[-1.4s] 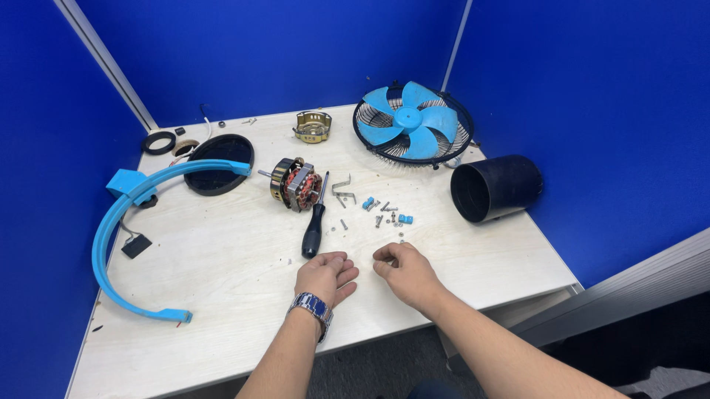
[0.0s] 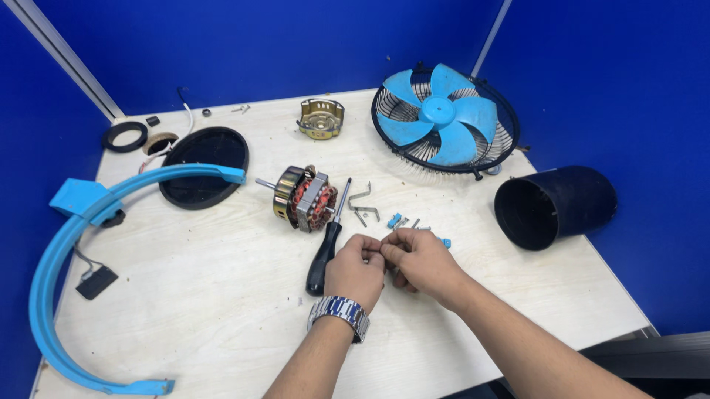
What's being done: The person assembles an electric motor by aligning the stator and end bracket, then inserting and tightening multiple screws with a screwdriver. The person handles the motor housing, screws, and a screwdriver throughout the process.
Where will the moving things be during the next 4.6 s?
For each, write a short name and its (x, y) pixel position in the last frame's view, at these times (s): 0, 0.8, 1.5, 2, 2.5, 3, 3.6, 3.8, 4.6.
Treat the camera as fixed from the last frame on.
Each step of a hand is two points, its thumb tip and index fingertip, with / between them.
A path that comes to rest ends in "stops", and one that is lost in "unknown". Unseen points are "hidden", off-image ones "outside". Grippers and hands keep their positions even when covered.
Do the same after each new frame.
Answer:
motor stator with red windings: (304, 198) (304, 198) (324, 213) (339, 221) (343, 218) (346, 221) (346, 221) (345, 221) (342, 225)
left hand: (379, 254)/(377, 248) (308, 169)/(295, 150) (318, 179)/(279, 162) (282, 162)/(302, 160) (289, 168)/(306, 165) (287, 172)/(315, 165) (287, 173)/(313, 169) (287, 173)/(313, 169) (292, 169)/(307, 175)
right hand: (385, 248)/(381, 254) (359, 211)/(357, 211) (319, 221)/(328, 167) (322, 220)/(336, 162) (328, 214)/(345, 158) (325, 217)/(341, 162) (329, 218)/(341, 164) (329, 218)/(344, 163) (325, 215)/(339, 161)

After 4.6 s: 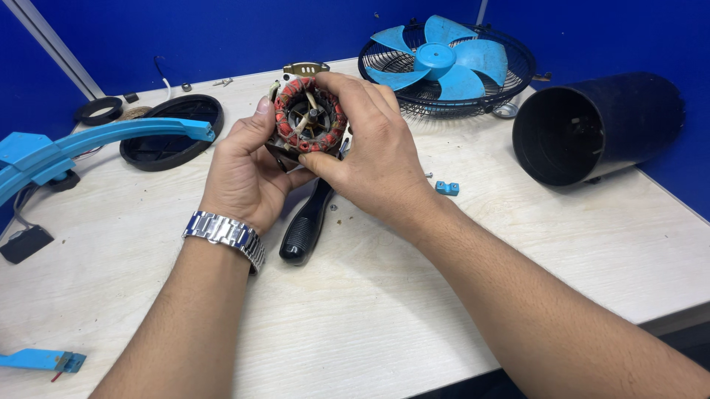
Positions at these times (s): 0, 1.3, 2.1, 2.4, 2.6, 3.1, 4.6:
motor stator with red windings: (307, 117) (272, 103) (269, 102) (276, 113) (288, 113) (268, 106) (269, 118)
brass motor end bracket: (306, 69) (299, 65) (302, 43) (313, 77) (358, 88) (312, 111) (310, 119)
left hand: (259, 99)/(281, 114) (220, 82)/(250, 90) (222, 81)/(255, 86) (235, 93)/(262, 100) (243, 96)/(263, 98) (235, 95)/(255, 93) (261, 102)/(261, 99)
right hand: (305, 159)/(316, 86) (312, 107)/(307, 90) (327, 24)/(310, 25) (346, 60)/(328, 47) (398, 56)/(361, 79) (296, 133)/(331, 75) (319, 167)/(303, 62)

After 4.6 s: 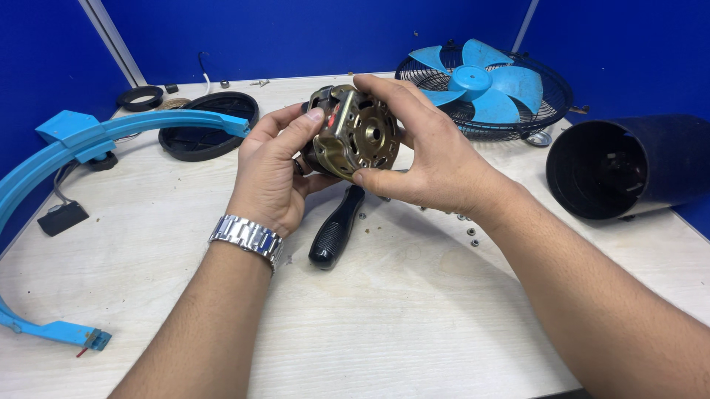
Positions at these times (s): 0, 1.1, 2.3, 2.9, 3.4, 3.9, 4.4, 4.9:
motor stator with red windings: (315, 127) (302, 120) (307, 127) (312, 135) (308, 135) (308, 134) (317, 144) (322, 152)
brass motor end bracket: (359, 133) (399, 103) (342, 122) (347, 133) (339, 125) (343, 119) (343, 118) (340, 114)
left hand: (313, 112)/(309, 108) (262, 119)/(306, 106) (285, 117)/(293, 112) (304, 122)/(301, 116) (290, 123)/(291, 117) (281, 118)/(297, 112) (290, 120)/(316, 103) (291, 124)/(317, 106)
right hand: (360, 180)/(357, 79) (416, 94)/(403, 78) (323, 164)/(362, 71) (378, 108)/(379, 100) (338, 179)/(335, 81) (344, 174)/(346, 84) (344, 169)/(343, 64) (341, 159)/(340, 66)

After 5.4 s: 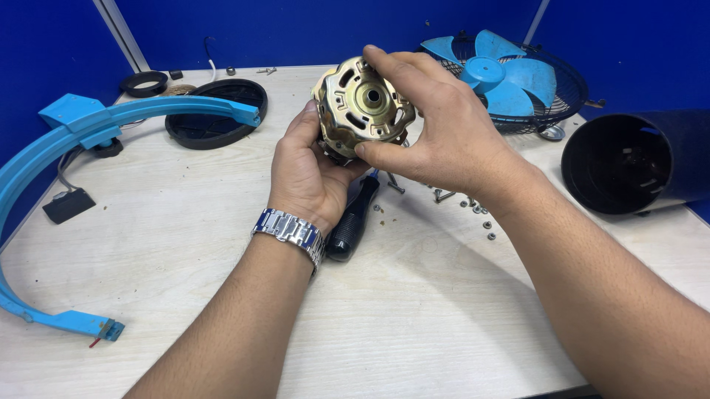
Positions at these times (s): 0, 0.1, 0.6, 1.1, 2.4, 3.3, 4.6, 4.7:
motor stator with red windings: (338, 142) (340, 142) (339, 141) (337, 139) (337, 138) (338, 140) (363, 130) (363, 130)
brass motor end bracket: (365, 103) (366, 103) (365, 102) (366, 100) (369, 97) (364, 101) (367, 127) (368, 126)
left hand: (308, 109)/(332, 94) (307, 110)/(332, 94) (308, 110)/(330, 96) (304, 105)/(329, 93) (307, 94)/(340, 86) (310, 89)/(346, 93) (361, 115)/(358, 109) (361, 115)/(356, 107)
right hand: (371, 154)/(373, 55) (370, 155)/(375, 56) (365, 154)/(372, 54) (370, 151)/(376, 51) (366, 152)/(375, 44) (359, 160)/(373, 52) (371, 143)/(387, 70) (372, 141)/(394, 56)

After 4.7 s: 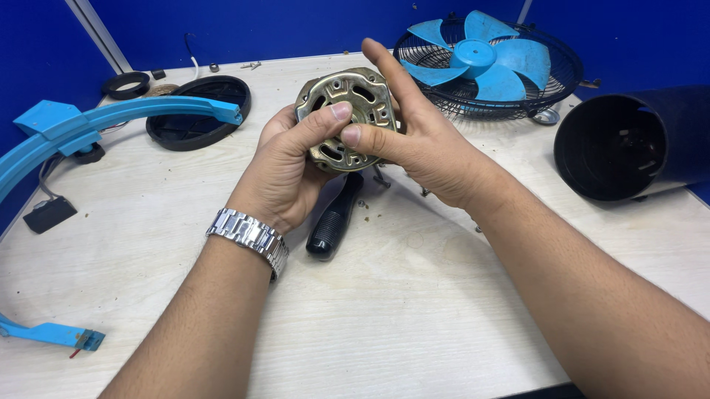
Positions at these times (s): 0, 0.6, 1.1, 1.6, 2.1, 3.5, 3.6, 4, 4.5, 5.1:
motor stator with red windings: (342, 124) (340, 121) (341, 124) (342, 120) (330, 127) (322, 115) (325, 108) (326, 96) (355, 100) (342, 109)
brass motor end bracket: (346, 120) (346, 119) (342, 120) (346, 117) (332, 123) (318, 115) (319, 110) (319, 98) (356, 102) (340, 113)
long silver screw: (377, 173) (377, 173) (377, 173) (377, 173) (377, 173) (377, 173) (377, 173) (381, 162) (385, 148) (390, 131)
left hand: (336, 108)/(336, 100) (339, 106)/(335, 101) (333, 107)/(343, 103) (326, 114)/(334, 103) (327, 114)/(328, 104) (309, 108)/(316, 89) (310, 103)/(317, 83) (309, 98)/(319, 60) (353, 92)/(343, 60) (336, 102)/(324, 79)
right hand: (346, 135)/(371, 45) (352, 139)/(361, 51) (350, 184)/(360, 56) (354, 154)/(369, 55) (380, 103)/(388, 57) (414, 154)/(404, 149) (403, 152)/(398, 144) (405, 147)/(410, 134) (414, 115)/(421, 115) (409, 115)/(410, 116)

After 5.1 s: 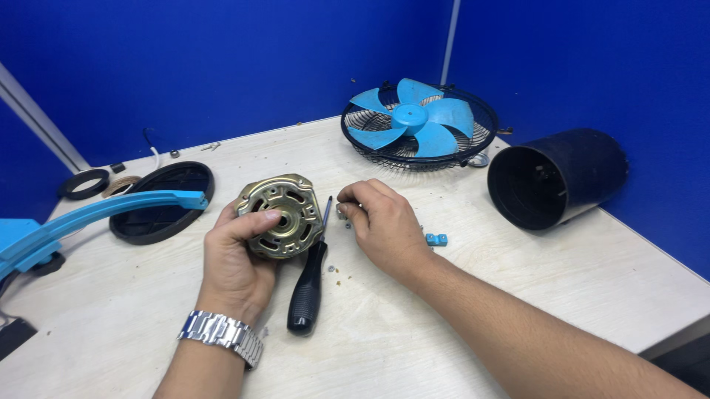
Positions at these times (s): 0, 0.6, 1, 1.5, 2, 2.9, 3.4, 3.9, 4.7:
brass motor end bracket: (281, 218) (279, 211) (281, 214) (285, 222) (284, 222) (299, 227) (296, 225) (290, 221) (249, 203)
long silver screw: (338, 207) (333, 189) (318, 177) (313, 192) (316, 194) (329, 195) (331, 195) (323, 185) hidden
left hand: (273, 215)/(264, 188) (278, 212)/(258, 182) (280, 215)/(257, 185) (287, 226)/(259, 183) (288, 233)/(259, 180) (298, 229)/(279, 186) (292, 231)/(272, 184) (280, 221)/(277, 187) (228, 196)/(252, 178)
right hand: (343, 207)/(345, 206) (332, 202)/(335, 197) (322, 194)/(321, 183) (319, 196)/(322, 195) (322, 203)/(326, 198) (326, 195)/(317, 193) (328, 195)/(315, 178) (324, 188)/(318, 179) (399, 252)/(402, 240)

